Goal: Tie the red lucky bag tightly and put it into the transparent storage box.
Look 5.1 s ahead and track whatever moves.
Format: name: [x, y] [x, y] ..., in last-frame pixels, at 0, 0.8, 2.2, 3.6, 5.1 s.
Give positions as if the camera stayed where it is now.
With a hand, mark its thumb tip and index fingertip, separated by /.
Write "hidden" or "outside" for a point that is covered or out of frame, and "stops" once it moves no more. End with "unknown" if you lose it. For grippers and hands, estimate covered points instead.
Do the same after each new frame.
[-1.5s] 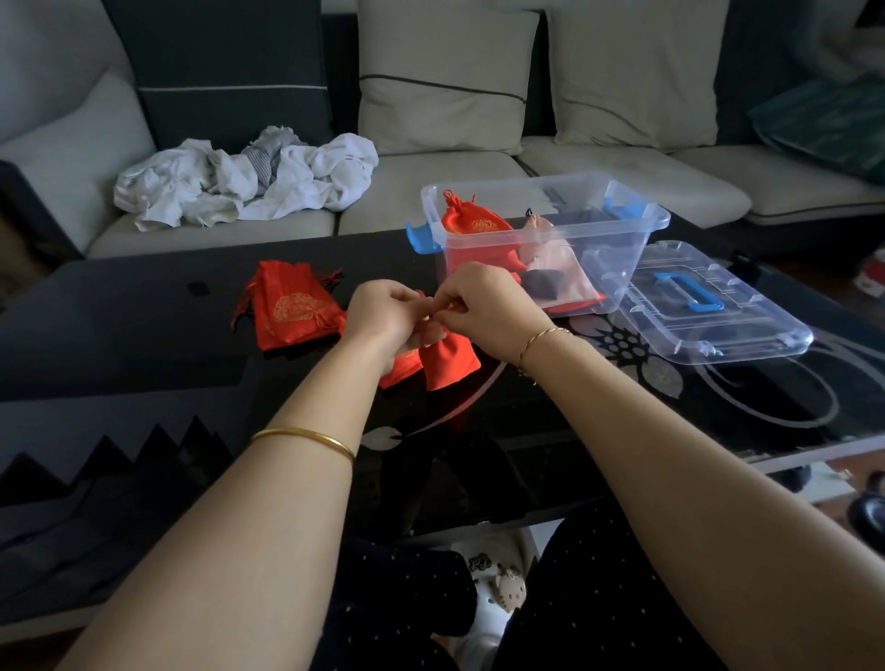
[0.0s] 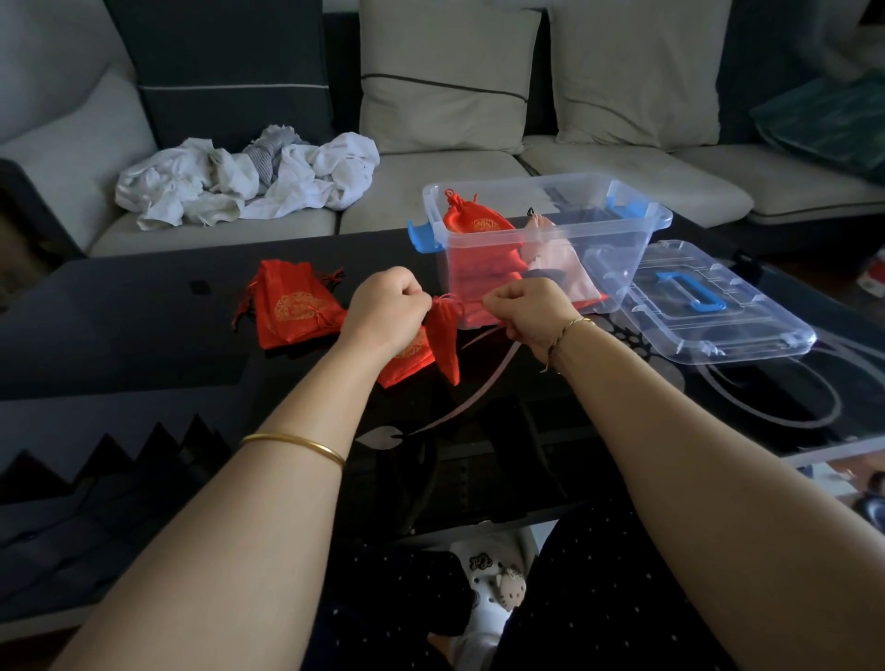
red drawstring lucky bag: [444, 336] [478, 317] [555, 256] stops
red drawstring lucky bag: [407, 357] [407, 357] [388, 338] [450, 334] [433, 322]
left hand: [416, 296]/[419, 305] [444, 267]/[445, 276] [358, 336]/[352, 331] [427, 306]/[426, 296] [327, 274]/[324, 278]
right hand: [482, 302]/[484, 309] [496, 320]/[501, 316] [411, 333]/[423, 332] [483, 295]/[478, 311] [545, 283]/[542, 282]

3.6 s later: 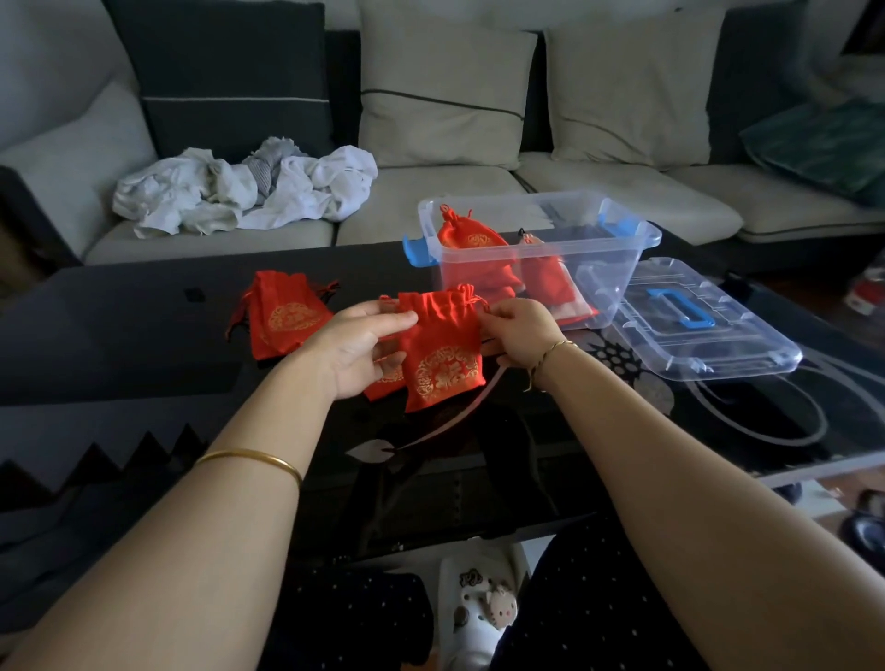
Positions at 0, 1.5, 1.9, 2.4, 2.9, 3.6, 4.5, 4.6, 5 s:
red drawstring lucky bag: [441, 347] [427, 335] [418, 355] [428, 367] [431, 365] [422, 362] [430, 370] [432, 364] [435, 358]
left hand: [420, 319]/[418, 309] [321, 286]/[318, 290] [403, 243]/[416, 239] [448, 260]/[455, 264] [437, 255]/[449, 253] [434, 269]/[454, 239] [430, 263]/[439, 234] [426, 266]/[433, 248] [395, 247]/[422, 256]
right hand: [475, 308]/[470, 325] [536, 298]/[533, 297] [488, 211]/[471, 241] [459, 229]/[443, 266] [456, 245]/[457, 267] [442, 290]/[421, 284] [446, 272]/[433, 288] [456, 261]/[445, 287] [484, 243]/[485, 276]

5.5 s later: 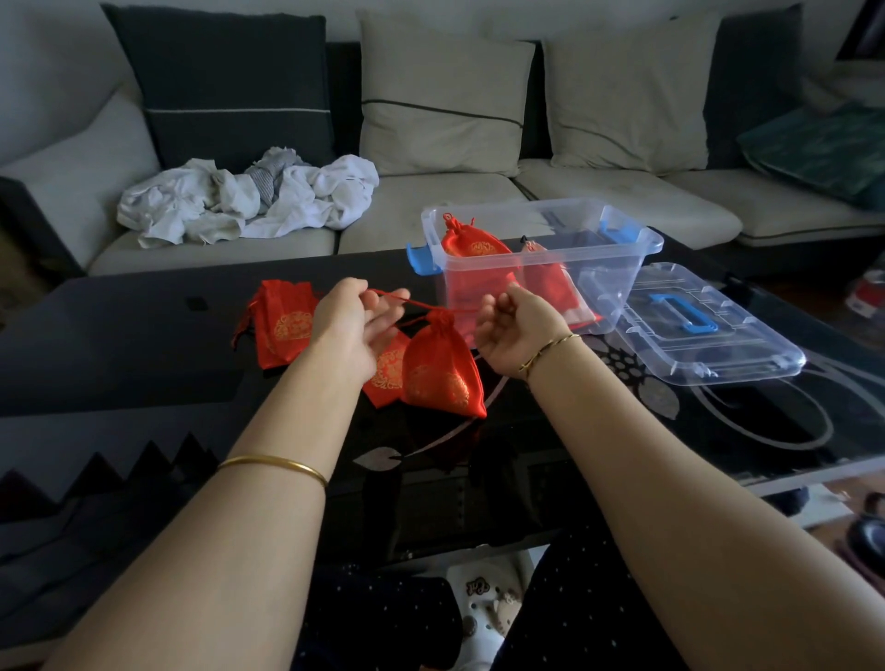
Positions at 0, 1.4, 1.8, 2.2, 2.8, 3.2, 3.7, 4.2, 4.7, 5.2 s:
red drawstring lucky bag: [441, 367] [443, 373] [442, 371] [448, 372] [454, 356] [447, 369] [461, 357] [515, 307] [544, 217] [549, 276]
left hand: [366, 288]/[377, 302] [433, 294]/[440, 302] [429, 301]/[434, 300] [450, 296]/[457, 292] [457, 304]/[454, 300] [426, 295]/[422, 304] [435, 289]/[438, 304] [465, 247]/[473, 251] [468, 224]/[480, 218] [397, 241]/[405, 230]
right hand: [506, 281]/[503, 298] [439, 317]/[441, 306] [439, 310]/[431, 308] [451, 307]/[468, 330] [457, 305]/[458, 319] [490, 306]/[489, 313] [483, 358]/[471, 352] [539, 305]/[538, 309] [569, 200]/[571, 196] [561, 210]/[548, 206]

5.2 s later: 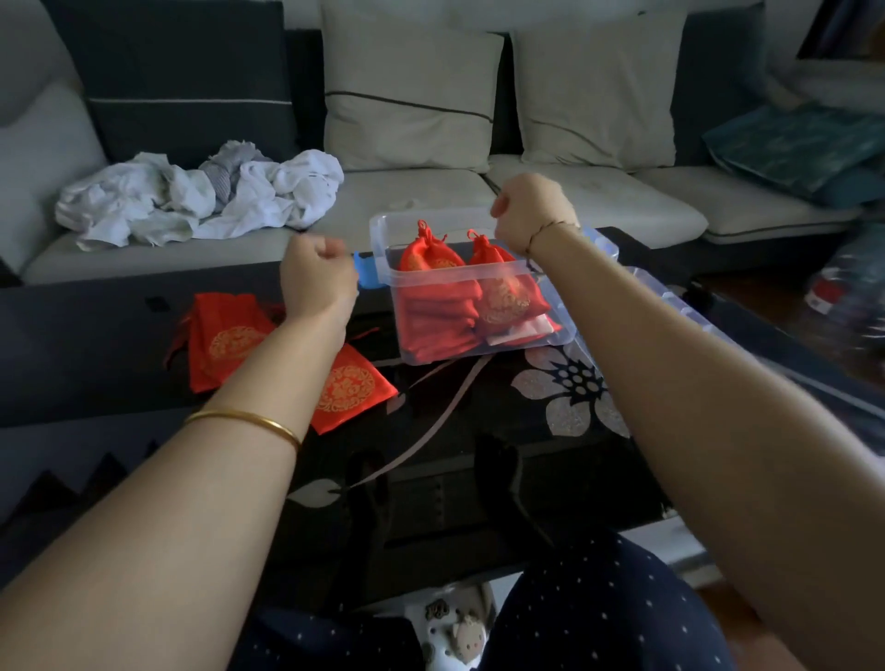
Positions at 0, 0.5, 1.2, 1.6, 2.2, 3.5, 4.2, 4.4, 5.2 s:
red drawstring lucky bag: [348, 387] [335, 383] [368, 417] [377, 399] [391, 390] [355, 392] [387, 398] [368, 390] [371, 409]
left hand: [336, 254]/[346, 241] [311, 372]/[302, 367] [335, 372]/[346, 353] [333, 354]/[349, 339] [305, 338]/[321, 340] [373, 281]/[383, 284] [374, 285]/[390, 292] [372, 294]/[382, 289] [365, 292]/[388, 264]
right hand: [513, 218]/[501, 214] [362, 409]/[356, 398] [391, 430]/[384, 432] [422, 361]/[414, 362] [445, 326]/[441, 344] [423, 231]/[410, 269] [394, 281]/[385, 302] [379, 298]/[390, 324] [377, 316]/[364, 327]

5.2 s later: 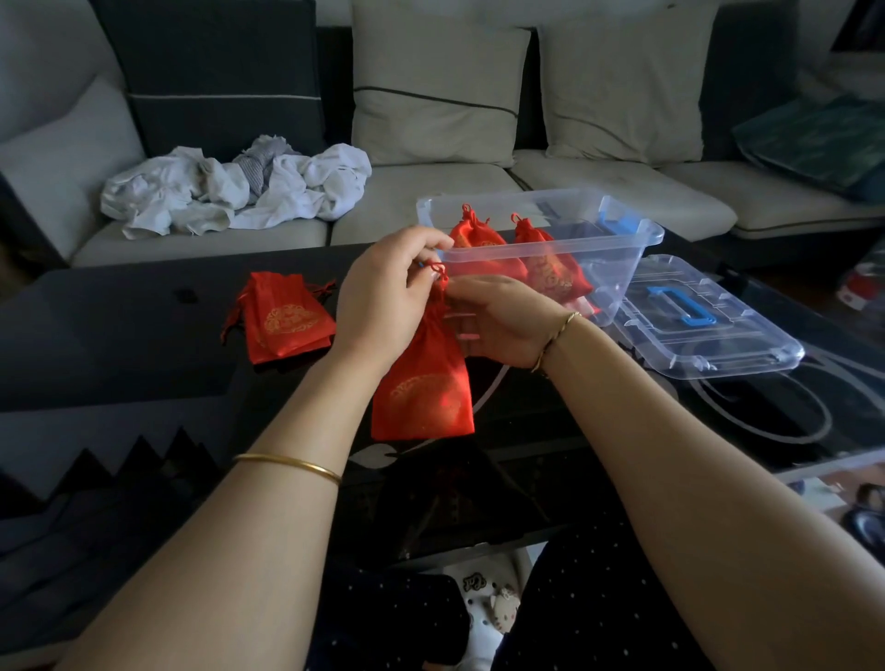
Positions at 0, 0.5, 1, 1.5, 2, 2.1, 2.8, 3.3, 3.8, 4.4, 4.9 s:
red drawstring lucky bag: [426, 379] [445, 359] [440, 346] [428, 335] [442, 358] [455, 355] [450, 357] [436, 336] [427, 341] [449, 334] [456, 344]
left hand: [428, 264]/[451, 237] [412, 270]/[428, 265] [370, 262]/[411, 296] [349, 275]/[364, 285] [452, 298]/[452, 305] [458, 298]/[456, 306] [439, 291]/[442, 295] [421, 289]/[427, 291] [418, 270]/[423, 260] [438, 288]/[437, 286] [417, 274]/[418, 285]
right hand: [437, 287]/[427, 297] [466, 263]/[453, 291] [490, 261]/[486, 286] [499, 279]/[498, 288] [464, 233]/[453, 262] [455, 234]/[444, 266] [459, 285]/[447, 283] [429, 307]/[430, 296] [445, 291]/[442, 299] [446, 295]/[444, 296] [479, 291]/[475, 298]

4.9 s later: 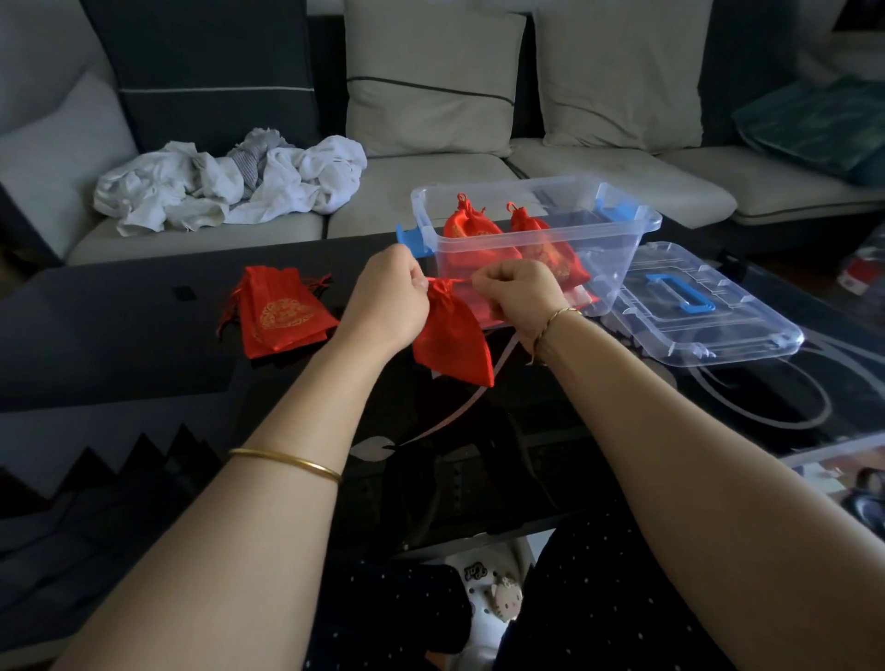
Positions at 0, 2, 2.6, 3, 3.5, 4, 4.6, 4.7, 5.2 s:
red drawstring lucky bag: [452, 335] [526, 231] stops
red drawstring lucky bag: [281, 309] [281, 309] [304, 308] [287, 315] [375, 341] [379, 345] [377, 347] [380, 346] [417, 331]
red drawstring lucky bag: hidden hidden [306, 338] [277, 345] [350, 372] [360, 387] stops
left hand: [410, 265]/[412, 276] [475, 221]/[471, 225] [259, 282]/[259, 265] [263, 298]/[226, 291] [349, 334]/[337, 328] [355, 343]/[330, 334] [334, 327]/[335, 336] [341, 331]/[342, 336] [364, 304]/[367, 307]
right hand: [474, 281]/[470, 288] [522, 225]/[523, 245] [342, 245]/[334, 260] [282, 312]/[295, 301] [364, 350]/[390, 353] [410, 353]/[412, 345] [401, 364]/[412, 352] [407, 357]/[406, 348] [446, 346]/[445, 325]

